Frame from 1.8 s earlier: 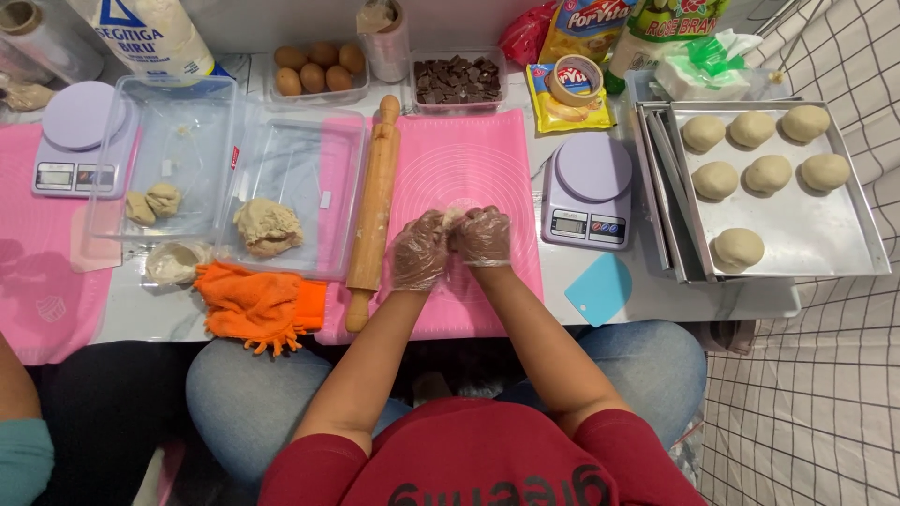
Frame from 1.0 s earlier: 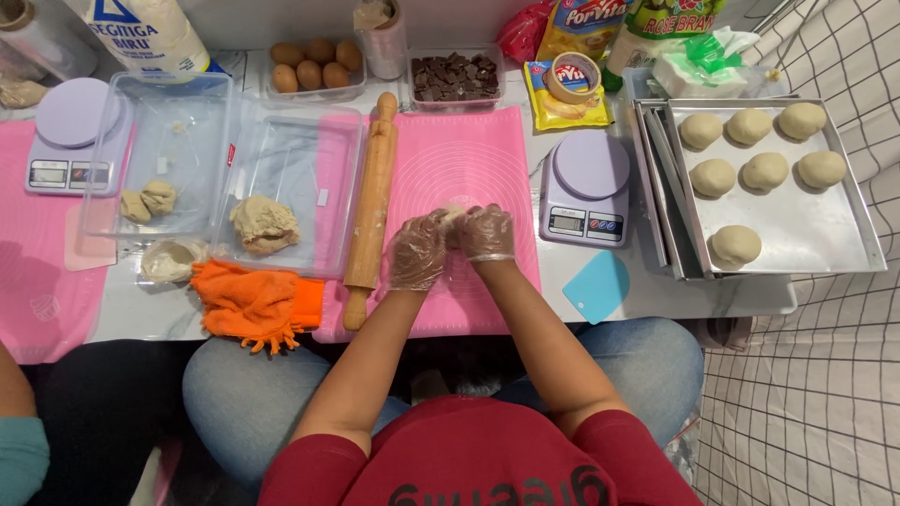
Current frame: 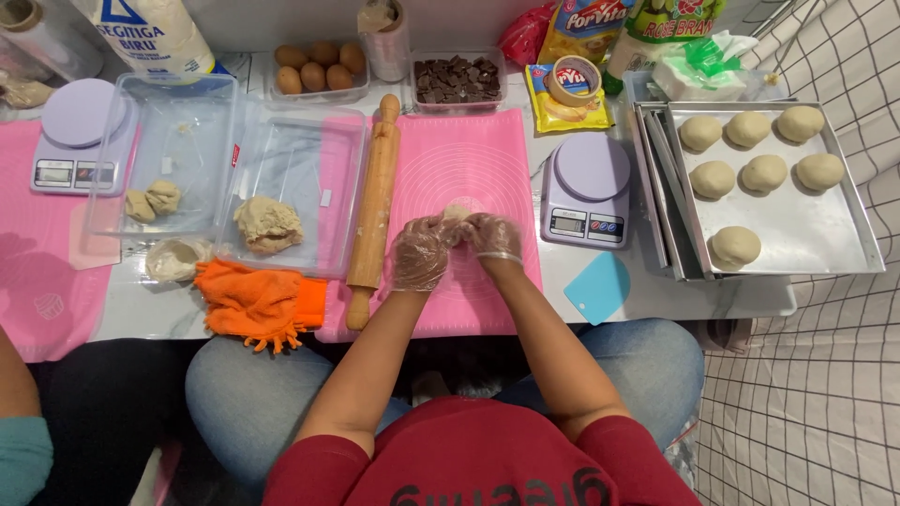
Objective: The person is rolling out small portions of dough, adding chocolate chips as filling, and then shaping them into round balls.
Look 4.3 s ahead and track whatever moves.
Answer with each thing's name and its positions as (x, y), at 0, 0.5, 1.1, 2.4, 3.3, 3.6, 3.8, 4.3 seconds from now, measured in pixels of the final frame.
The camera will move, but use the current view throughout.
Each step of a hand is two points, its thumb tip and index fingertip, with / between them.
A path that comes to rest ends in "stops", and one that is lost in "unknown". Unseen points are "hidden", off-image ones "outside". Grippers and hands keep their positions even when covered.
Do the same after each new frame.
left hand: (444, 234)/(439, 227) (439, 239)/(439, 231) (423, 228)/(431, 204) (409, 218)/(411, 195) (427, 224)/(421, 199) (428, 232)/(430, 205) (434, 234)/(442, 215) (432, 225)/(434, 230)
right hand: (462, 231)/(465, 229) (460, 231)/(464, 229) (452, 238)/(451, 228) (421, 225)/(438, 228) (426, 223)/(444, 214) (449, 218)/(450, 214) (462, 211)/(462, 209) (442, 234)/(448, 214)

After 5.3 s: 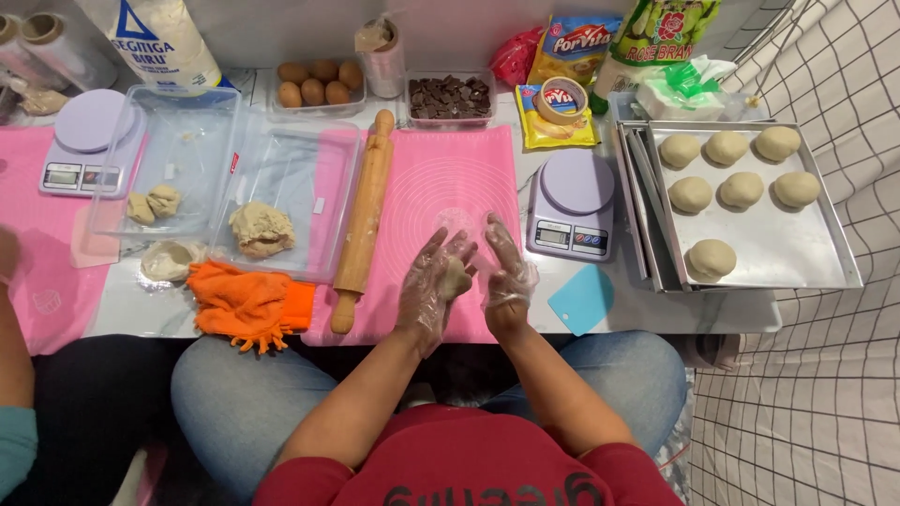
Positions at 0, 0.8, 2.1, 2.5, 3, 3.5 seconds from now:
chocolate-filled dough ball: (453, 277) hidden (488, 319) (449, 319) (459, 307) hidden
left hand: (443, 256)/(441, 229) (498, 317)/(501, 309) (342, 294)/(381, 223) (394, 293)/(429, 234) (392, 286)/(426, 240) (382, 273)/(356, 225)
right hand: (490, 273)/(486, 227) (483, 257)/(570, 225) (507, 321)/(491, 301) (447, 316)/(446, 279) (457, 310)/(442, 285) (478, 325)/(476, 296)

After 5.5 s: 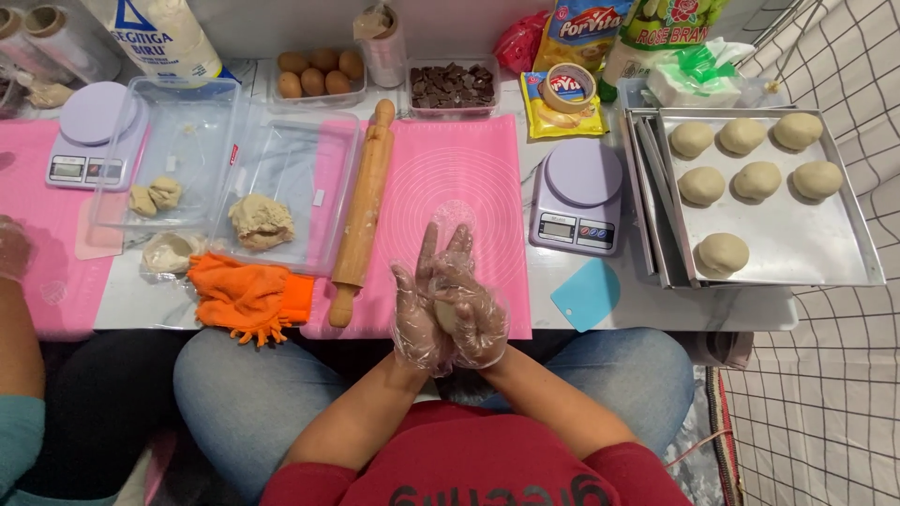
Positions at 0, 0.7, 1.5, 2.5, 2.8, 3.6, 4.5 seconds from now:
chocolate-filled dough ball: (450, 309) (439, 290) (448, 288) (448, 292) (443, 282) (441, 289) (477, 299)
left hand: (387, 266)/(429, 226) (397, 250)/(439, 226) (423, 248)/(459, 227) (415, 255)/(454, 233) (414, 247)/(448, 231) (410, 250)/(444, 228) (366, 262)/(404, 215)
right hand: (463, 302)/(434, 292) (516, 306)/(486, 244) (470, 310)/(440, 241) (456, 310)/(448, 233) (542, 303)/(510, 230) (462, 323)/(419, 259) (514, 302)/(496, 262)

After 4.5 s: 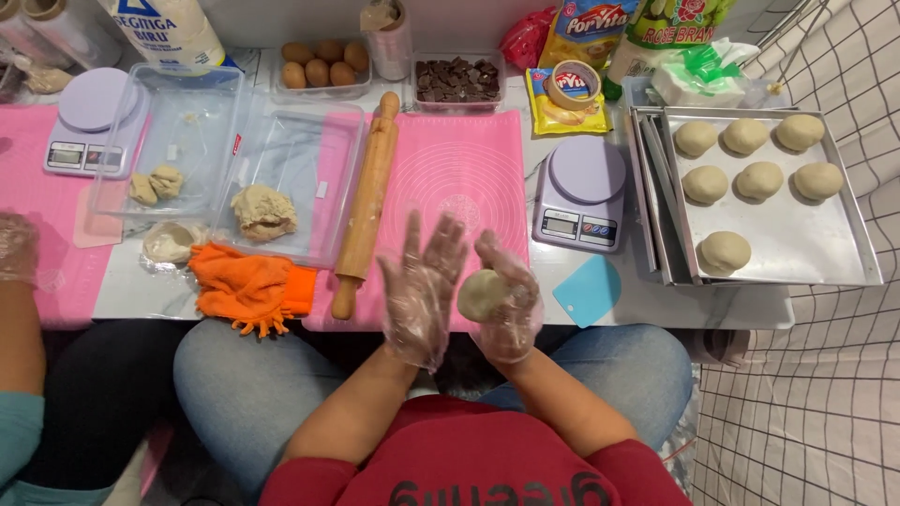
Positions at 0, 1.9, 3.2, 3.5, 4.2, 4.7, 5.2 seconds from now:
chocolate-filled dough ball: (482, 295) (463, 287) (415, 295) (445, 272) (428, 288) (449, 289) (366, 255)
left hand: (368, 255)/(407, 208) (434, 255)/(469, 230) (328, 240)/(373, 196) (357, 241)/(405, 203) (382, 243)/(420, 220) (442, 278)/(458, 246) (317, 223)/(344, 186)
right hand: (519, 299)/(502, 258) (469, 279)/(452, 235) (413, 316)/(435, 275) (438, 298)/(467, 264) (508, 301)/(484, 303) (432, 279)/(438, 236) (417, 60)/outside

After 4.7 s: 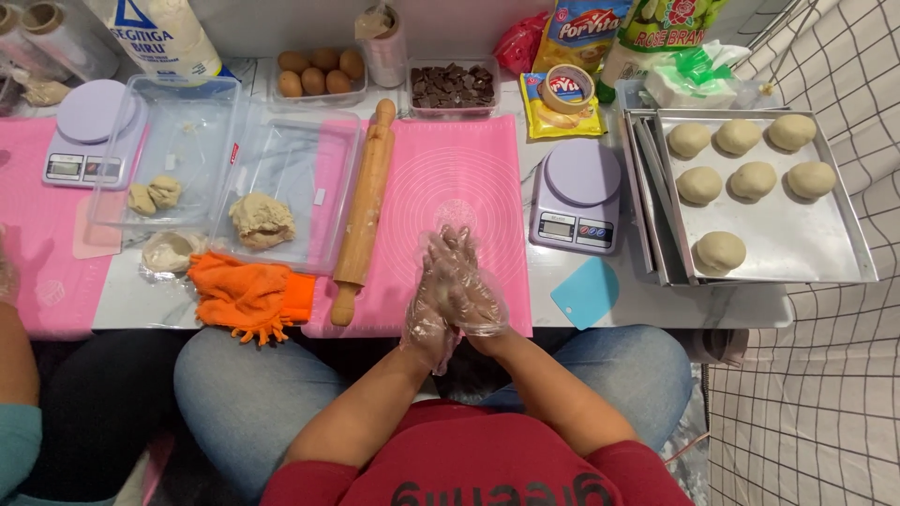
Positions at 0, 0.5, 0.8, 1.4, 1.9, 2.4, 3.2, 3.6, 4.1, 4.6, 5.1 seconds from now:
chocolate-filled dough ball: (446, 292) (363, 260) (396, 269) (437, 295) (452, 291) (466, 298) (458, 311) (455, 316) (453, 297) (463, 265) (430, 299)
left hand: (439, 282)/(454, 250) (313, 229)/(340, 193) (337, 231)/(374, 206) (404, 252)/(437, 228) (417, 248)/(448, 223) (382, 251)/(426, 218) (445, 286)/(481, 251) (431, 274)/(461, 251) (379, 261)/(419, 222) (414, 251)/(450, 232) (366, 247)/(398, 208)
right hand: (429, 282)/(434, 239) (407, 66)/outside (390, 241)/(380, 209) (438, 293)/(420, 252) (476, 297)/(450, 243) (458, 291)/(462, 259) (476, 300)/(450, 259) (443, 299)/(414, 275) (459, 294)/(437, 266) (477, 265)/(471, 232) (405, 319)/(411, 290)

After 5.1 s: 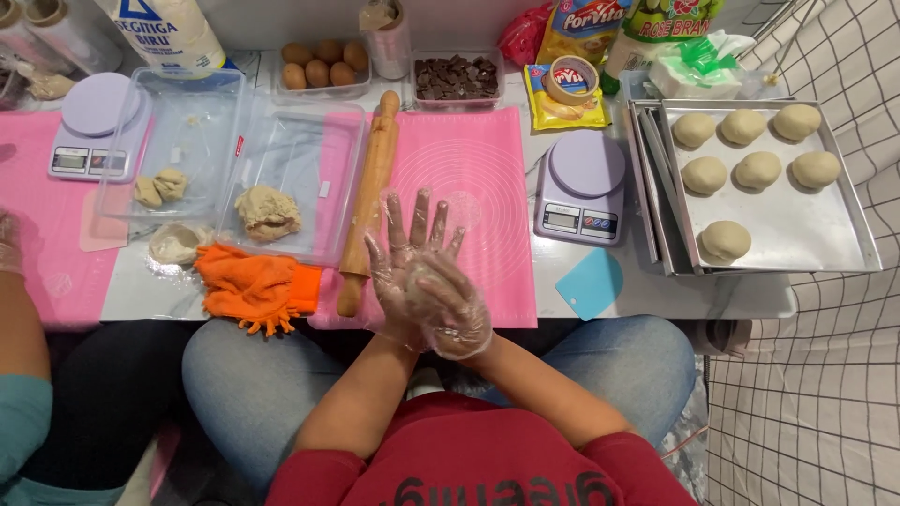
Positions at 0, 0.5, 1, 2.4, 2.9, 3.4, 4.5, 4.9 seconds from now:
chocolate-filled dough ball: (433, 287) (444, 298) (455, 300) (451, 280) (446, 295) (448, 279) (454, 262) (457, 255)
left hand: (368, 235)/(400, 196) (414, 245)/(456, 225) (356, 239)/(395, 198) (412, 241)/(450, 219) (364, 235)/(398, 197) (409, 235)/(451, 216) (429, 241)/(467, 219) (423, 228)/(464, 214)
right hand: (407, 307)/(413, 277) (443, 295)/(425, 250) (440, 320)/(427, 281) (482, 265)/(476, 216) (441, 319)/(437, 277) (488, 257)/(484, 212) (428, 275)/(419, 240) (473, 207)/(456, 212)

